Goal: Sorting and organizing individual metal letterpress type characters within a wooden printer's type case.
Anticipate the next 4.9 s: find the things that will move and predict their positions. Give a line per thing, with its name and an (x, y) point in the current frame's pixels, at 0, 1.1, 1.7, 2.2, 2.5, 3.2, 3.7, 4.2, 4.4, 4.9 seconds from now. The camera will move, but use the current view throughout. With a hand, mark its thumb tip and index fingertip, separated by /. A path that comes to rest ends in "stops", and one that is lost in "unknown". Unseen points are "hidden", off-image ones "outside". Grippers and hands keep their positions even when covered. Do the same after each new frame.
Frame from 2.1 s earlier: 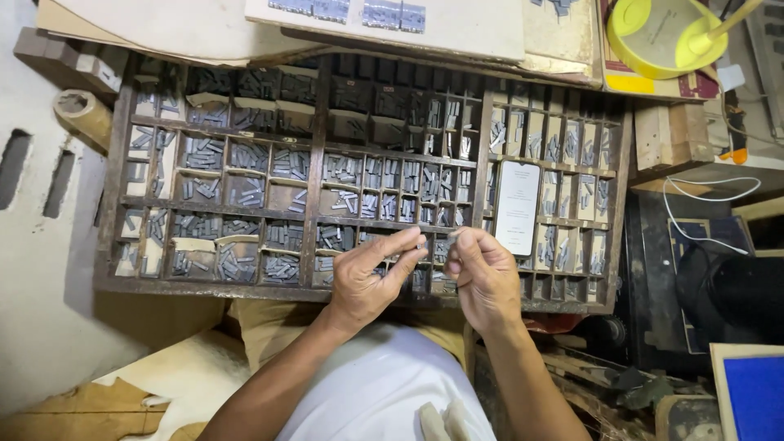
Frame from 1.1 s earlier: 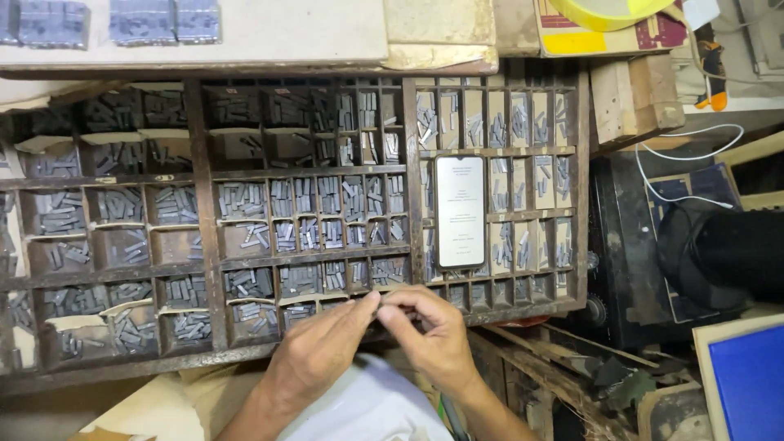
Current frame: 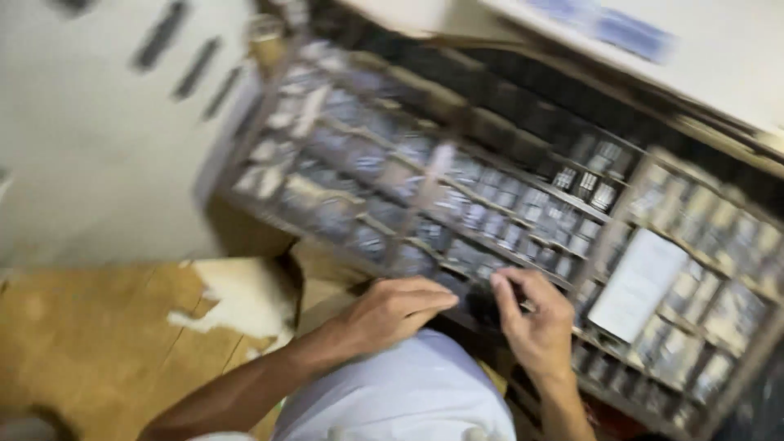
left hand: (443, 305)/(457, 300) (335, 300)/(348, 290) (340, 293)/(352, 287) (336, 294)/(349, 286) (331, 292)/(344, 285) (332, 297)/(343, 289) (337, 302)/(347, 299) (324, 294)/(336, 286) (316, 286)/(323, 274) (425, 261)/(439, 243)
right hand: (496, 280)/(494, 275) (382, 234)/(373, 228) (329, 226)/(339, 226) (352, 218)/(355, 211) (336, 227)/(346, 230) (345, 231)/(344, 235) (359, 248)/(357, 247) (334, 219)/(338, 226) (333, 216)/(339, 219) (446, 246)/(444, 249)

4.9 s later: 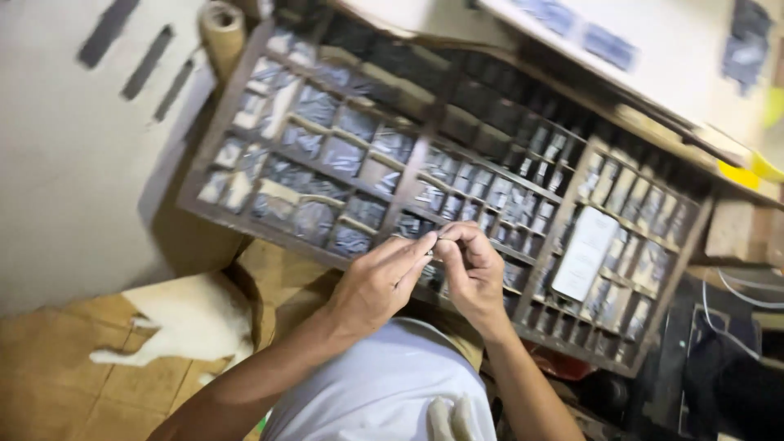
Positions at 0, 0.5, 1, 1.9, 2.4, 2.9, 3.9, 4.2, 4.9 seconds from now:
small stack of metal type: (432, 249) (489, 267) (496, 271) (488, 272) (496, 281) (482, 280) (492, 284) stops
gray metal type piece: (440, 236) (492, 258) (497, 262) hidden hidden hidden hidden hidden hidden
left hand: (425, 258)/(438, 240) (479, 271)/(503, 257) (483, 274)/(515, 264) (481, 276)/(500, 262) (494, 280)/(506, 267) (491, 269)/(486, 253) (503, 304)/(492, 259) stops
right hand: (440, 241)/(439, 243) (489, 261)/(492, 262) (494, 267)/(496, 266) (492, 277)/(488, 263) (500, 286)/(503, 265) (480, 289)/(495, 271) (485, 295)/(504, 269) (482, 300)/(496, 276) (482, 307)/(501, 275)

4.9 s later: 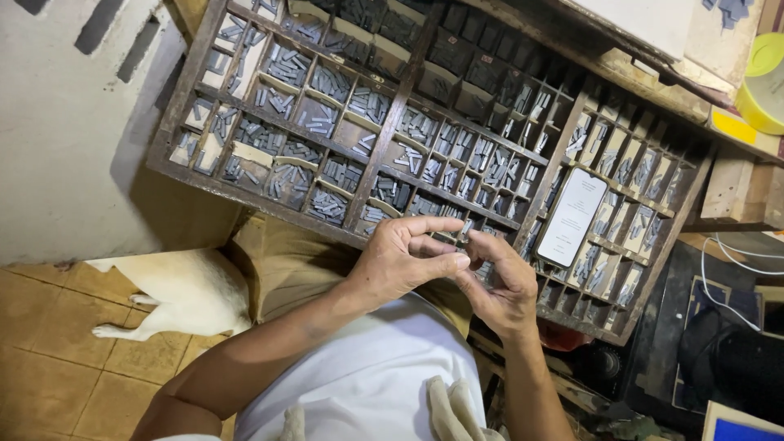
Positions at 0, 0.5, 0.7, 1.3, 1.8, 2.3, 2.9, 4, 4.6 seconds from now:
small stack of metal type: (461, 240) (464, 245) (463, 246) (505, 237) (509, 243) (508, 243) (500, 243) (739, 155) (760, 150)
left hand: (466, 263)/(462, 220) (465, 267)/(464, 228) (464, 269)/(464, 230) (504, 242)/(519, 209) (506, 244)/(526, 213) (505, 247)/(526, 217) (494, 252)/(506, 221) (733, 180)/(761, 135) (753, 177)/(779, 132)
right hand: (451, 264)/(470, 230) (452, 267)/(475, 234) (454, 268)/(476, 236) (504, 253)/(508, 239) (506, 255)/(509, 243) (508, 256)/(510, 245) (500, 256)/(496, 246) (723, 183)/(714, 165) (739, 183)/(736, 161)

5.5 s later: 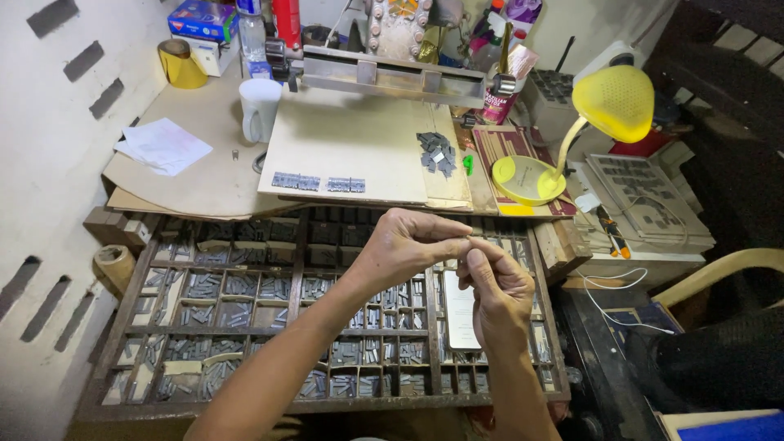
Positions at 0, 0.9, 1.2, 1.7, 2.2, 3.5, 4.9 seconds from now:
small stack of metal type: (470, 240) (466, 247) (468, 248) (465, 250) (462, 253) (408, 293) (290, 351)
left hand: (473, 248)/(475, 226) (469, 243)/(469, 228) (470, 242)/(470, 228) (467, 246)/(468, 230) (465, 267)/(466, 237) (397, 301)/(411, 273) (291, 367)/(290, 342)
right hand: (472, 253)/(467, 241) (449, 255)/(464, 237) (452, 255)/(465, 238) (451, 254)/(462, 243) (452, 266)/(464, 254) (407, 301)/(408, 290) (328, 345)/(328, 348)

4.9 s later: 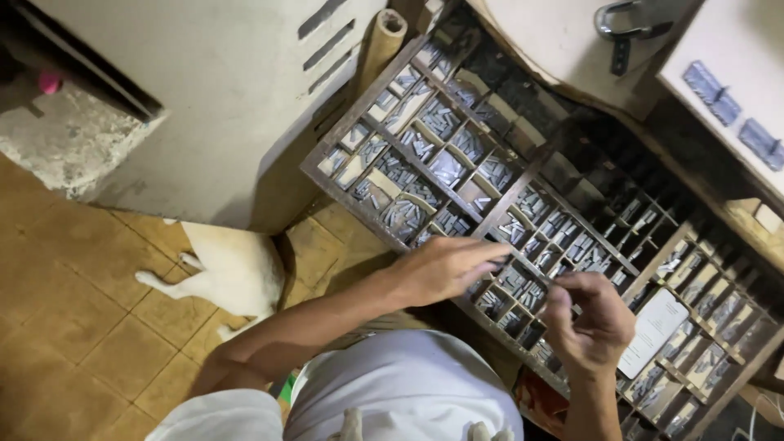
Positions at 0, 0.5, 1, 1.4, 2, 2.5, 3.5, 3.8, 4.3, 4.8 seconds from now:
small stack of metal type: (502, 260) (417, 246) (444, 265) (448, 266) (444, 267) (463, 284) (519, 296) (506, 286) hidden hidden
left hand: (491, 273)/(510, 254) (412, 253)/(418, 232) (440, 266)/(446, 244) (443, 270)/(449, 248) (440, 274)/(441, 250) (458, 293)/(463, 265) (508, 302)/(522, 288) (497, 298)/(510, 280) (452, 303)/(468, 285) (391, 298)/(404, 289)
right hand: (554, 291)/(551, 294) (426, 245)/(421, 233) (450, 268)/(447, 263) (454, 273)/(451, 267) (612, 321)/(601, 308) (713, 346)/(703, 339) (537, 303)/(535, 300) (519, 291)/(521, 289) (470, 299)/(469, 287) (444, 256)/(428, 245)

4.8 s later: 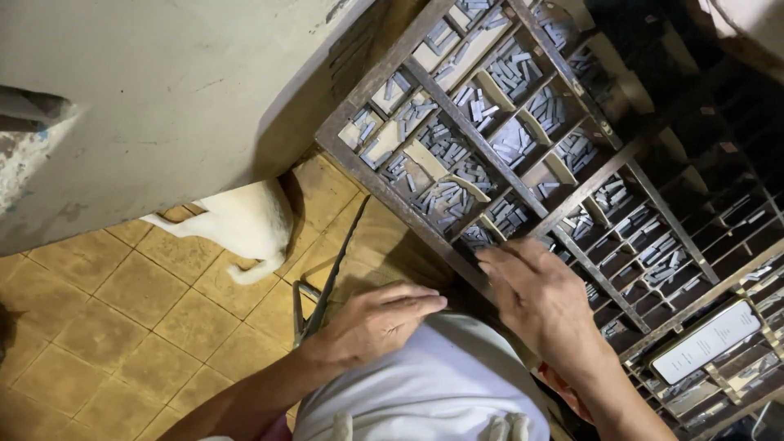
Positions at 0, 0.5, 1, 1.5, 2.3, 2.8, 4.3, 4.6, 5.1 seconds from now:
small stack of metal type: hidden hidden hidden hidden hidden (556, 277) (638, 343) (632, 340) (657, 359)
gray metal type piece: hidden hidden hidden hidden hidden (542, 258) (623, 324) (626, 324) (618, 325)
left hand: (424, 310)/(442, 303) (426, 310)/(437, 301) (429, 309)/(442, 298) (430, 311)/(445, 299) (426, 302)/(437, 291) (550, 279)/(575, 268) (622, 342)/(660, 339) (617, 337)/(648, 339) (632, 351)/(676, 362)
right hand: (498, 271)/(479, 256) (459, 267)/(451, 225) (466, 242)/(464, 203) (477, 233)/(478, 227) (474, 218)/(463, 229) (554, 266)/(549, 245) (631, 330)/(619, 328) (634, 327)/(618, 325) (627, 331)/(614, 325)

